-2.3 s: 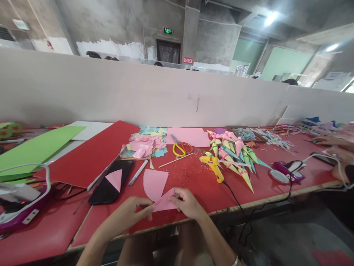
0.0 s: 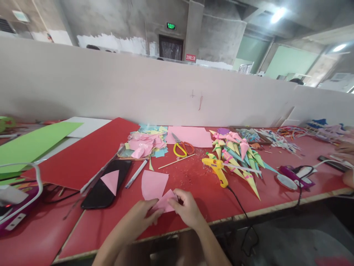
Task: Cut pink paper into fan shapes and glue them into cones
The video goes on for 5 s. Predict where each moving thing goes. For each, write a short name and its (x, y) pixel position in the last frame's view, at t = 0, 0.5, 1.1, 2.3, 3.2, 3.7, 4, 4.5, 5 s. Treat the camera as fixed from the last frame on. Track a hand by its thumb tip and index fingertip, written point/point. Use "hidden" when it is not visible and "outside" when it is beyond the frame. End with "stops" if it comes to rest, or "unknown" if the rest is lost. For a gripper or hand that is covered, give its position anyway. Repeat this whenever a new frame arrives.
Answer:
small folded pink paper piece: (165, 202) (163, 194) (149, 187) (145, 151) (152, 151) (151, 153) (153, 153) (153, 153) (153, 160)
yellow and red handled scissors: (181, 147) (181, 147) (179, 145) (181, 170) (186, 196) (184, 198) (185, 199) (183, 198) (181, 196)
left hand: (162, 208)/(155, 221) (166, 195)/(157, 211) (148, 185)/(141, 200) (148, 155)/(143, 168) (155, 156)/(146, 169) (154, 156)/(135, 168) (155, 156)/(138, 166) (154, 157)/(148, 173) (154, 165)/(139, 183)
right hand: (168, 200)/(176, 205) (167, 188)/(171, 198) (172, 154)/(168, 153) (170, 167)/(173, 173) (177, 198)/(182, 192) (175, 198)/(181, 198) (176, 197)/(183, 201) (174, 199)/(183, 203) (173, 195)/(180, 199)

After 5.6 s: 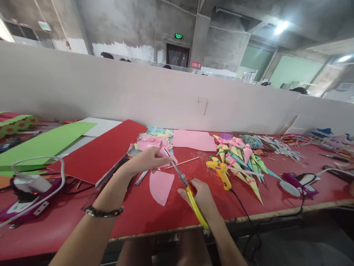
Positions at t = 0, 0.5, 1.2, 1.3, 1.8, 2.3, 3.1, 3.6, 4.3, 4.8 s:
small folded pink paper piece: (165, 155) (161, 145) (155, 185) (155, 185) (155, 185) (155, 185) (159, 182) (170, 179) (172, 187) (169, 193)
yellow and red handled scissors: (189, 191) (191, 187) (197, 180) (196, 178) (183, 158) (182, 143) (185, 151) stops
thin pink paper offcut: hidden (178, 191) (181, 190) (182, 190) (161, 154) (155, 146) hidden hidden hidden hidden
left hand: (173, 160)/(158, 168) (165, 144)/(165, 154) (182, 194)/(184, 189) (182, 192)/(184, 192) (165, 156)/(165, 159) (161, 157)/(161, 151) (164, 184)/(161, 187) (175, 182)/(174, 184) (182, 187)/(182, 185) (178, 191)/(179, 193)
right hand: (182, 190)/(191, 195) (184, 186)/(192, 193) (190, 179)/(195, 187) (189, 176)/(194, 186) (180, 158)/(185, 164) (181, 146)/(184, 144) (179, 171)/(176, 167) (179, 185)/(177, 167) (182, 196)/(178, 178) (180, 200)/(174, 190)

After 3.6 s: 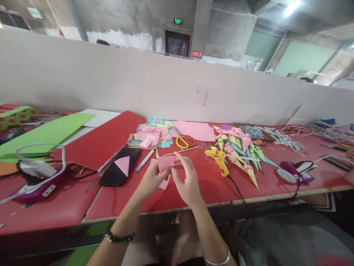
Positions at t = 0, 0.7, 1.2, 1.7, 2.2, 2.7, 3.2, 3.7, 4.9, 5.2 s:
small folded pink paper piece: (166, 164) (167, 169) (165, 174) (171, 187) (169, 182) (143, 170) (133, 160) (129, 161) stops
pink paper fan with pen mark: (164, 182) (164, 182) (164, 182) (164, 182) (164, 182) (160, 172) (158, 172) (162, 173) (173, 183) (174, 187)
left hand: (171, 167)/(171, 170) (178, 172)/(179, 170) (174, 175)/(175, 178) (162, 191)/(171, 185) (159, 189)/(170, 177) (143, 173)/(144, 164) (143, 172)/(144, 157) (159, 177)/(162, 176) (167, 181)/(172, 167) (172, 204)/(179, 194)
right hand: (175, 170)/(173, 153) (178, 179)/(174, 162) (176, 183)/(170, 174) (166, 201)/(160, 189) (164, 189)/(161, 172) (163, 186)/(163, 170) (160, 184)/(162, 175) (165, 180)/(162, 170) (183, 183)/(178, 183) (183, 195)/(178, 194)

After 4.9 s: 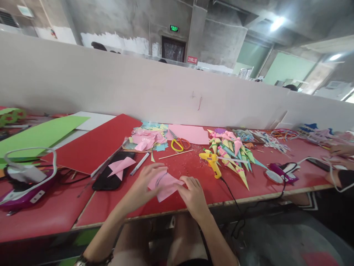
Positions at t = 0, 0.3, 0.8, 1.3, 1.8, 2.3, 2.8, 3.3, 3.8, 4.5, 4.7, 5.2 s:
left hand: (163, 184)/(167, 171) (167, 208)/(174, 197) (165, 196)/(167, 200) (166, 197)/(167, 199) (166, 196)/(167, 196) (165, 194)/(164, 195) (165, 195)/(164, 196) (168, 195)/(163, 195) (162, 192)/(155, 202) (157, 200)/(171, 194) (158, 203)/(173, 197) (162, 213)/(170, 198)
right hand: (178, 186)/(173, 186) (178, 198)/(173, 197) (183, 192)/(181, 195) (189, 190)/(184, 191) (181, 194)/(178, 196) (181, 193)/(180, 195) (188, 192)/(185, 192) (177, 194)/(176, 195) (177, 193)/(178, 195) (179, 192)/(178, 195) (177, 192)/(178, 195) (190, 189)/(182, 187)

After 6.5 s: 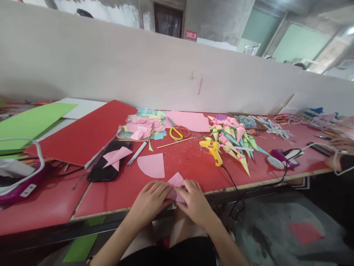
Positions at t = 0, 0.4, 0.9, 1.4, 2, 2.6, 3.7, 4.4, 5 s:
pink paper fan with pen mark: (176, 187) (175, 184) (174, 183) (173, 183) (173, 183) (173, 183) (171, 184) (175, 182) (173, 174)
left hand: (171, 198)/(173, 190) (168, 194)/(170, 192) (162, 191)/(158, 196) (158, 190)/(154, 196) (157, 191)/(169, 186) (156, 191)/(169, 185) (138, 204)/(158, 199) (172, 203)/(179, 185) (169, 183)/(175, 176)
right hand: (177, 203)/(172, 189) (179, 191)/(175, 190) (175, 186)/(179, 189) (178, 183)/(182, 187) (179, 183)/(178, 170) (178, 198)/(171, 188) (178, 183)/(169, 173) (182, 180)/(174, 182) (215, 160)/(225, 149)

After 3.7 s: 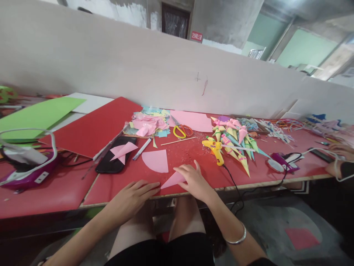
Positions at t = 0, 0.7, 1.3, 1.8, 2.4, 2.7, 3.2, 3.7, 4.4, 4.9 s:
pink paper fan with pen mark: (174, 180) (178, 178) (175, 170) (172, 167) stops
yellow hot glue gun: (215, 149) (215, 149) (215, 149) (212, 147) (196, 164) stops
left hand: (142, 196)/(160, 192) (174, 197)/(181, 180) (172, 178)/(177, 172) (168, 179)/(173, 169) (167, 179)/(171, 168) (168, 179)/(174, 170) (168, 179)/(174, 170) (168, 180)/(173, 171) (169, 179)/(171, 167) (168, 180)/(171, 167)
right hand: (180, 179)/(172, 169) (184, 176)/(177, 177) (216, 159)/(227, 149) (216, 155)/(216, 149) (200, 170)/(201, 162) (204, 169)/(203, 161) (204, 172)/(202, 163) (205, 172)/(202, 165) stops

